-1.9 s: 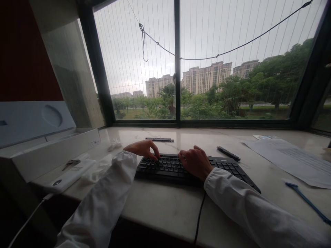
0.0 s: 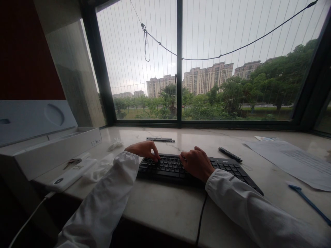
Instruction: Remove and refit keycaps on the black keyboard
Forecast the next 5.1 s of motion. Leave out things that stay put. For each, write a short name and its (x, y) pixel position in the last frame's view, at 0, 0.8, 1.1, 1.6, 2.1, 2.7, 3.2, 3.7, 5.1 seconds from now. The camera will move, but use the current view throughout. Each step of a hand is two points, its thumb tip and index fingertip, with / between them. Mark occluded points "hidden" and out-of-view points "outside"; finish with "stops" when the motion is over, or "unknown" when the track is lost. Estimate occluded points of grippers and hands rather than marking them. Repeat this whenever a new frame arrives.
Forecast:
left hand: (158, 162)/(160, 159) (158, 162)/(160, 159) (158, 162)/(160, 159) (158, 162)/(161, 159) (158, 163)/(161, 160) (159, 162)/(159, 156) (159, 163)/(160, 155) (158, 163)/(160, 156) (154, 142)/(151, 140)

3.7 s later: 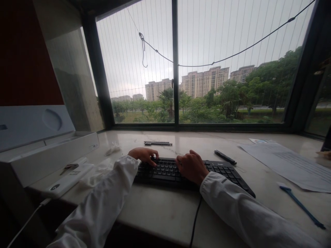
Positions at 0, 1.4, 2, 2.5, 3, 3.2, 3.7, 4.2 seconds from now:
black keycap: hidden hidden hidden hidden hidden (152, 141) (154, 155) (150, 159)
left hand: (155, 167)/(157, 160) (152, 146)/(149, 144) (153, 145)/(151, 147) unknown

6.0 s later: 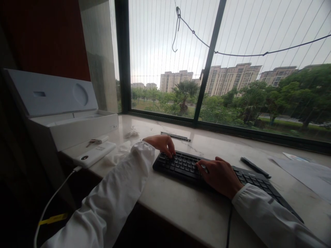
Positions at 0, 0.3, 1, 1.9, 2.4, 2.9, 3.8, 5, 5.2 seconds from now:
left hand: (172, 158)/(175, 155) (172, 158)/(174, 155) (175, 159)/(175, 155) (173, 160)/(170, 152) (173, 161)/(169, 152) (173, 156)/(168, 150) (167, 138)/(157, 136) (174, 142)/(167, 142) (174, 147)/(168, 145)

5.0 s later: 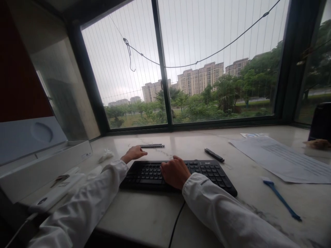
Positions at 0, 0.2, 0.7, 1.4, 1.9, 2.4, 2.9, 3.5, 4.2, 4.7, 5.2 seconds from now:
black keycap: hidden hidden (146, 156) (147, 157) (146, 156) (139, 164) (138, 170) stops
left hand: (147, 153)/(142, 155) (148, 157)/(142, 158) (146, 155)/(146, 154) (148, 158)/(149, 155) (148, 159)/(149, 155) (139, 166)/(141, 163) (137, 170)/(139, 167) (137, 171)/(139, 167) (138, 171)/(138, 167) (138, 171)/(138, 166) (137, 171)/(136, 165)

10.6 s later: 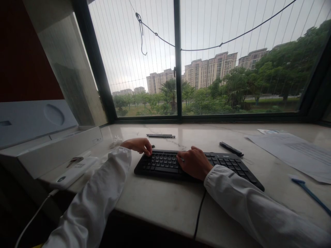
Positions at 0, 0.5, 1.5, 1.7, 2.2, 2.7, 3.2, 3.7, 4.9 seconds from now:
black keycap: (153, 146) (153, 146) (153, 146) (153, 146) (152, 147) (151, 142) (160, 147) (162, 151) (152, 153)
left hand: (150, 156)/(150, 155) (150, 157)/(151, 155) (151, 159)/(147, 150) (151, 158)/(146, 151) (155, 148)/(153, 145) (154, 141)/(153, 143) (162, 144)/(163, 144) (164, 152)/(164, 151) (154, 153)/(153, 152)

